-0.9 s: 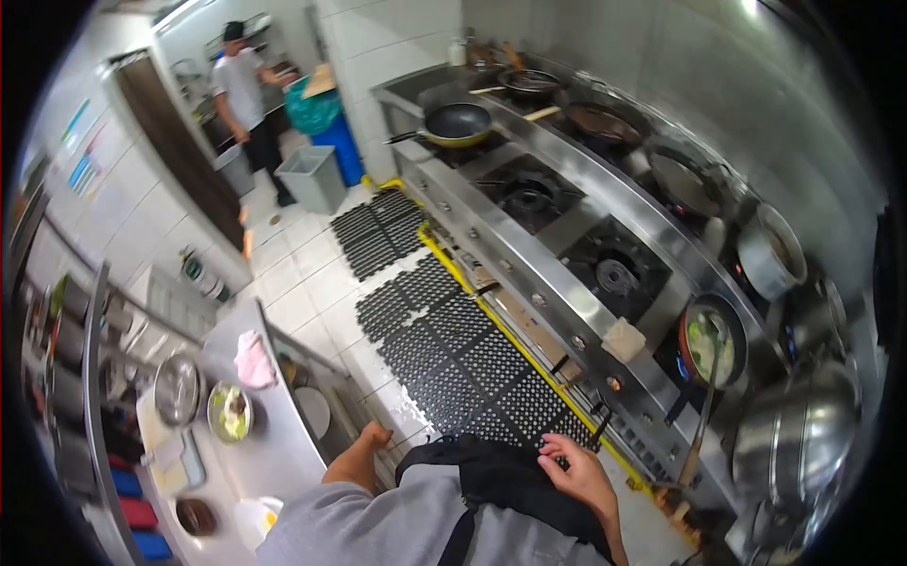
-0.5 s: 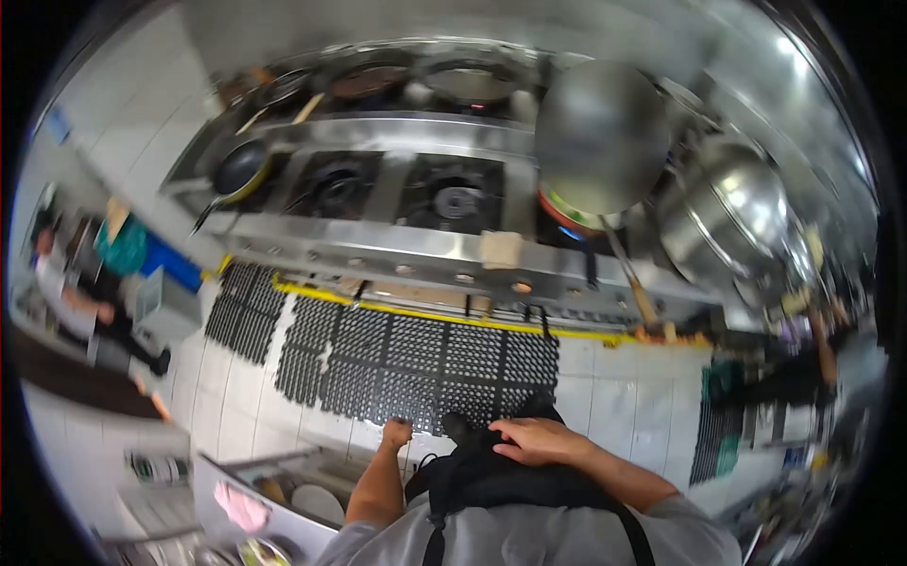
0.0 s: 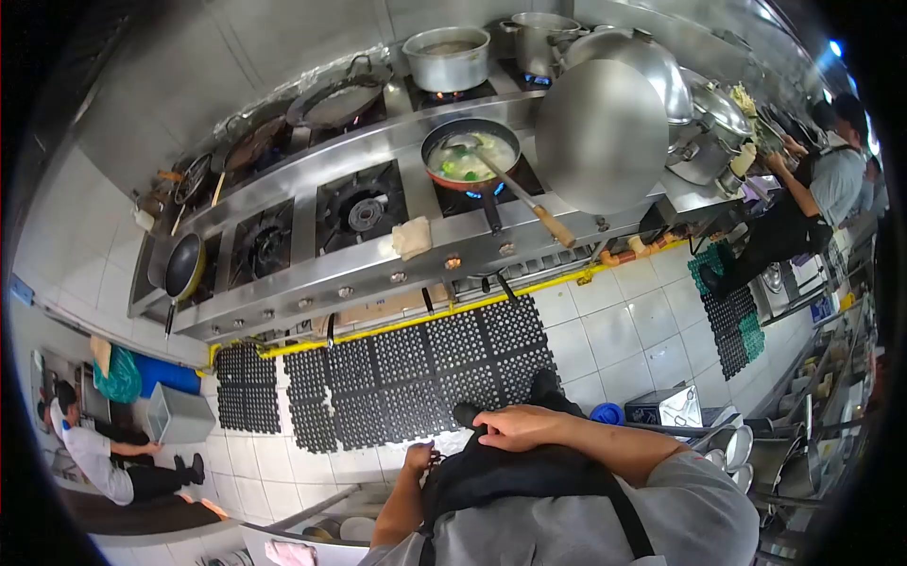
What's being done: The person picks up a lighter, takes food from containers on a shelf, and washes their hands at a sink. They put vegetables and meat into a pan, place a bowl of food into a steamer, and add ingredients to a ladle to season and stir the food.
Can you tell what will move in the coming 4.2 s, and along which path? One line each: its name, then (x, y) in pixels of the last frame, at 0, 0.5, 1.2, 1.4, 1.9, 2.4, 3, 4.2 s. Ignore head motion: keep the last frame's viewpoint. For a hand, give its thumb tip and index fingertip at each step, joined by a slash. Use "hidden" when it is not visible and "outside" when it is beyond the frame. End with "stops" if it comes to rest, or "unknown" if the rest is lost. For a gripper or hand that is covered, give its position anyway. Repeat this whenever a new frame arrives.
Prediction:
left hand: (433, 439)/(436, 443) (471, 423)/(472, 418) (521, 433)/(520, 428) (514, 434)/(522, 426) (463, 422)/(456, 424) (444, 459)/(446, 466) (464, 446)/(458, 449) (243, 202)/(273, 185)
right hand: (483, 442)/(478, 425) (516, 440)/(509, 427) (557, 416)/(549, 415) (552, 410)/(546, 410) (545, 406)/(550, 405) (545, 410)/(551, 408) (548, 412)/(553, 407) outside

